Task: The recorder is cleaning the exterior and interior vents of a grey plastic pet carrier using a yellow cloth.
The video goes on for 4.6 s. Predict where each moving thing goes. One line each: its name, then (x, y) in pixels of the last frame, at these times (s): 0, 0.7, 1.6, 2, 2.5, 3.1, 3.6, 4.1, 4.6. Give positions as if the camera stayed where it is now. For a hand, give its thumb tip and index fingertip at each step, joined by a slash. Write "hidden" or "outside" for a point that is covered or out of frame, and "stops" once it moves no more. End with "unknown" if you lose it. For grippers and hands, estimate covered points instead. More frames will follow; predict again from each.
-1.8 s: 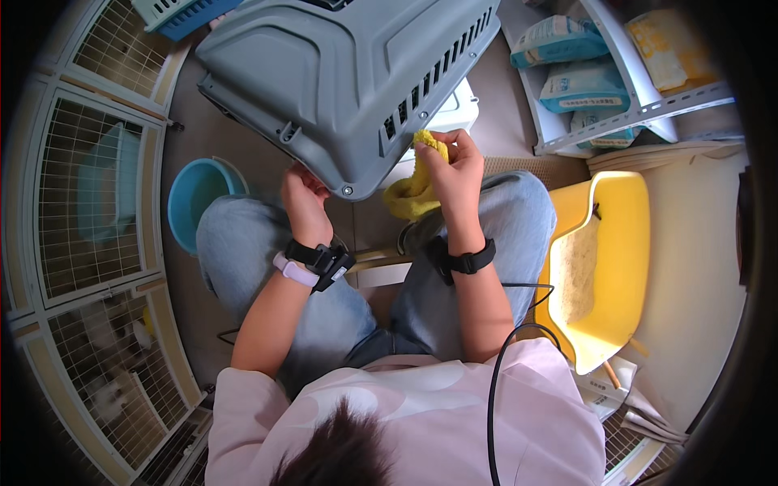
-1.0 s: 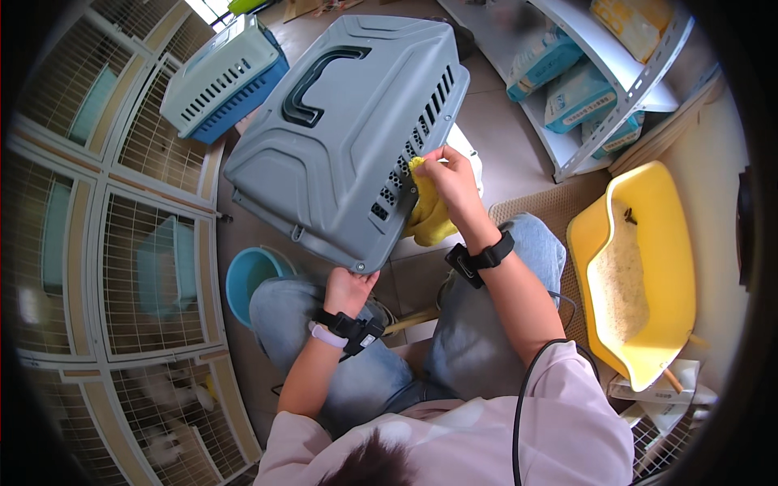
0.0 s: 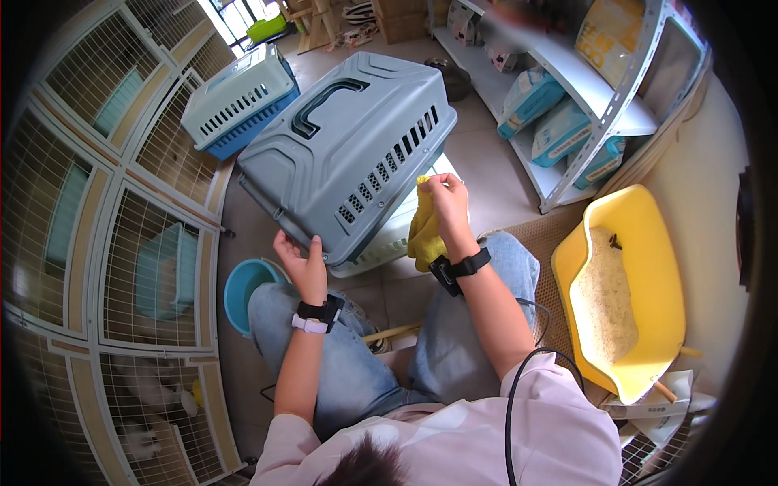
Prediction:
grey plastic pet carrier: (348, 156) (352, 154) (350, 154) (348, 157) (351, 153) (360, 157) (349, 157) (330, 168) (338, 179)
yellow cloth: (424, 228) (428, 223) (427, 225) (414, 235) (415, 233) (408, 258) (424, 242) (389, 232) (384, 233)
left hand: (310, 237)/(286, 225) (307, 242)/(280, 226) (309, 249)/(295, 223) (299, 247)/(285, 229) (293, 241)/(285, 234) (275, 232)/(266, 222) (266, 178)/(243, 162) (320, 192)/(305, 160) (310, 204)/(311, 165)
right hand: (426, 183)/(430, 184) (429, 180)/(433, 180) (427, 176)/(429, 181) (408, 179)/(410, 191) (400, 184)/(403, 194) (393, 204)/(395, 214) (415, 194)/(417, 201) (392, 220)/(395, 209) (389, 223)/(387, 210)

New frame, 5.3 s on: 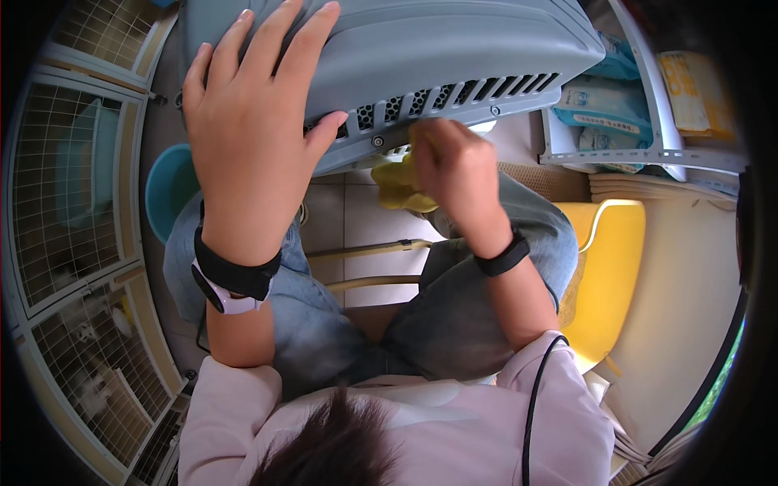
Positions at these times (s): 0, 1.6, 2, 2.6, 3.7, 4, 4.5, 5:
yellow cloth: (401, 177) (395, 173) (444, 168) (462, 158) (392, 172) (416, 169) (460, 161) (445, 159)
left hand: (322, 109)/(351, 12) (319, 102)/(306, 13) unknown
right hand: (425, 140)/(431, 139) (401, 141)/(409, 129) (461, 116)/(474, 109) (485, 110)/(503, 111) (399, 139)/(415, 127) (430, 128)/(445, 118) (490, 106)/(505, 105) (467, 113)/(483, 113)

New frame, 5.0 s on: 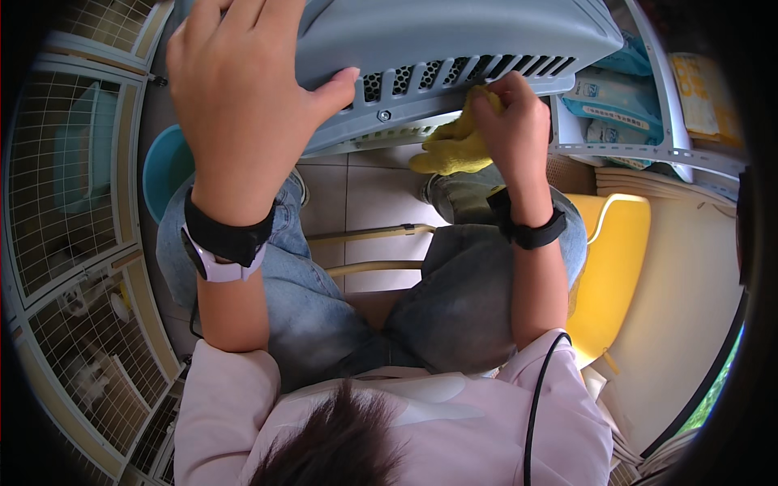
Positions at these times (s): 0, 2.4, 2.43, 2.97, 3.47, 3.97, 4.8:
yellow cloth: (455, 141) (395, 155) (392, 156) (412, 150) (453, 143) (463, 139) (395, 152)
right hand: (479, 94)/(495, 95) (404, 122)/(418, 109) (399, 125)/(413, 111) (420, 112)/(435, 104) (482, 96)/(495, 91) (498, 88)/(511, 90) (400, 122)/(414, 111)

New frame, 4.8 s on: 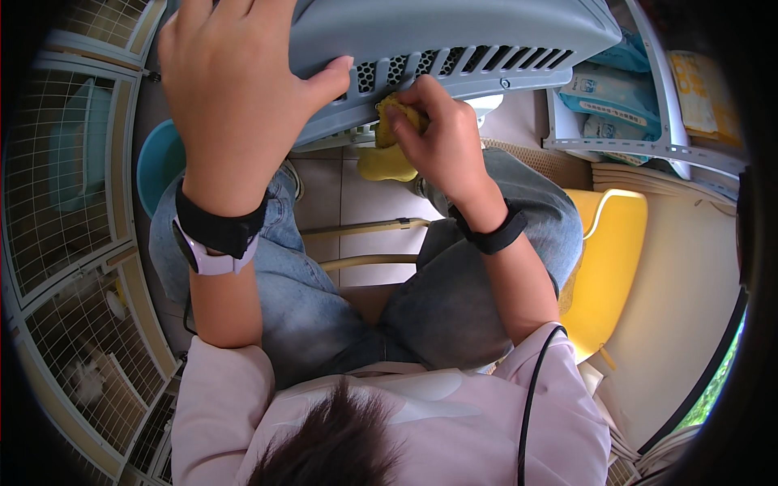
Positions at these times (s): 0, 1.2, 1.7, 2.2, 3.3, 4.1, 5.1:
grey plastic pet carrier: (404, 41) hidden (391, 44) (394, 46) (392, 49) (387, 51) (392, 56)
yellow cloth: (389, 143) (450, 132) (457, 130) (438, 133) (397, 140) (431, 136) (421, 136)
right hand: (394, 113)/(409, 102) (488, 83)/(500, 81) (503, 80)/(513, 80) (468, 88)/(481, 85) (411, 106)/(426, 96) (465, 87)/(476, 83) (449, 90)/(464, 85)

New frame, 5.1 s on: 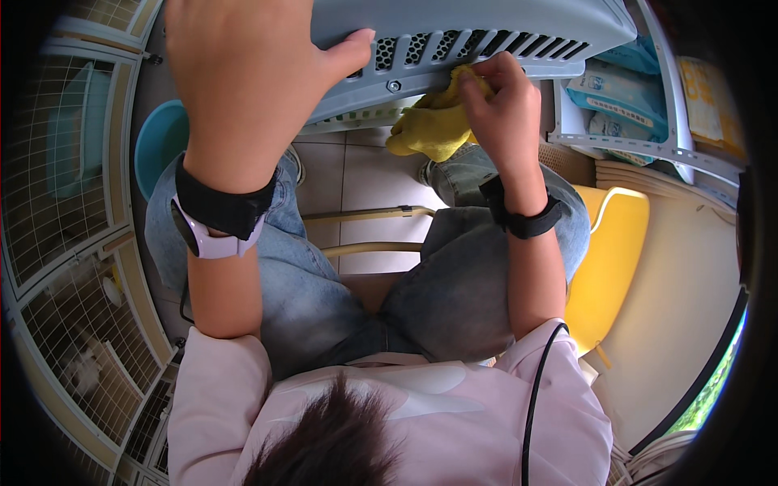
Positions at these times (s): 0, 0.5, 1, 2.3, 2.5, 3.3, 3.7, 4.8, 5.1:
yellow cloth: (433, 122) (426, 123) (424, 124) (424, 123) (425, 124) (424, 124) (425, 123) (456, 122) (470, 119)
right hand: (464, 77)/(479, 73) (451, 82)/(467, 75) (450, 83)/(466, 75) (449, 81)/(468, 74) (449, 81)/(467, 75) (451, 80)/(468, 74) (452, 80)/(468, 72) (500, 68)/(513, 66) (519, 67)/(531, 68)

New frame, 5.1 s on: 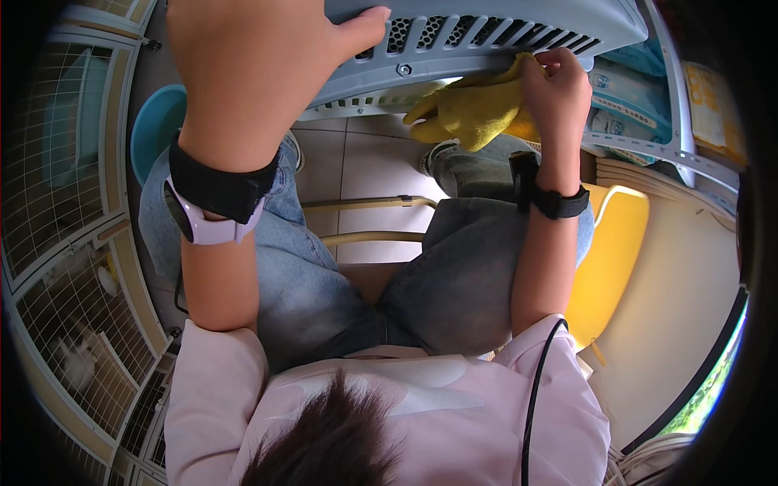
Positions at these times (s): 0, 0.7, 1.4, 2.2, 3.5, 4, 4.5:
yellow cloth: (477, 109) (447, 108) (399, 120) (472, 107) (403, 116) (435, 106) (449, 105)
right hand: (528, 60)/(541, 61) (477, 61)/(493, 61) (424, 70)/(440, 63) (526, 58)/(537, 58) (423, 73)/(440, 64) (469, 59)/(483, 55) (499, 57)/(511, 53)

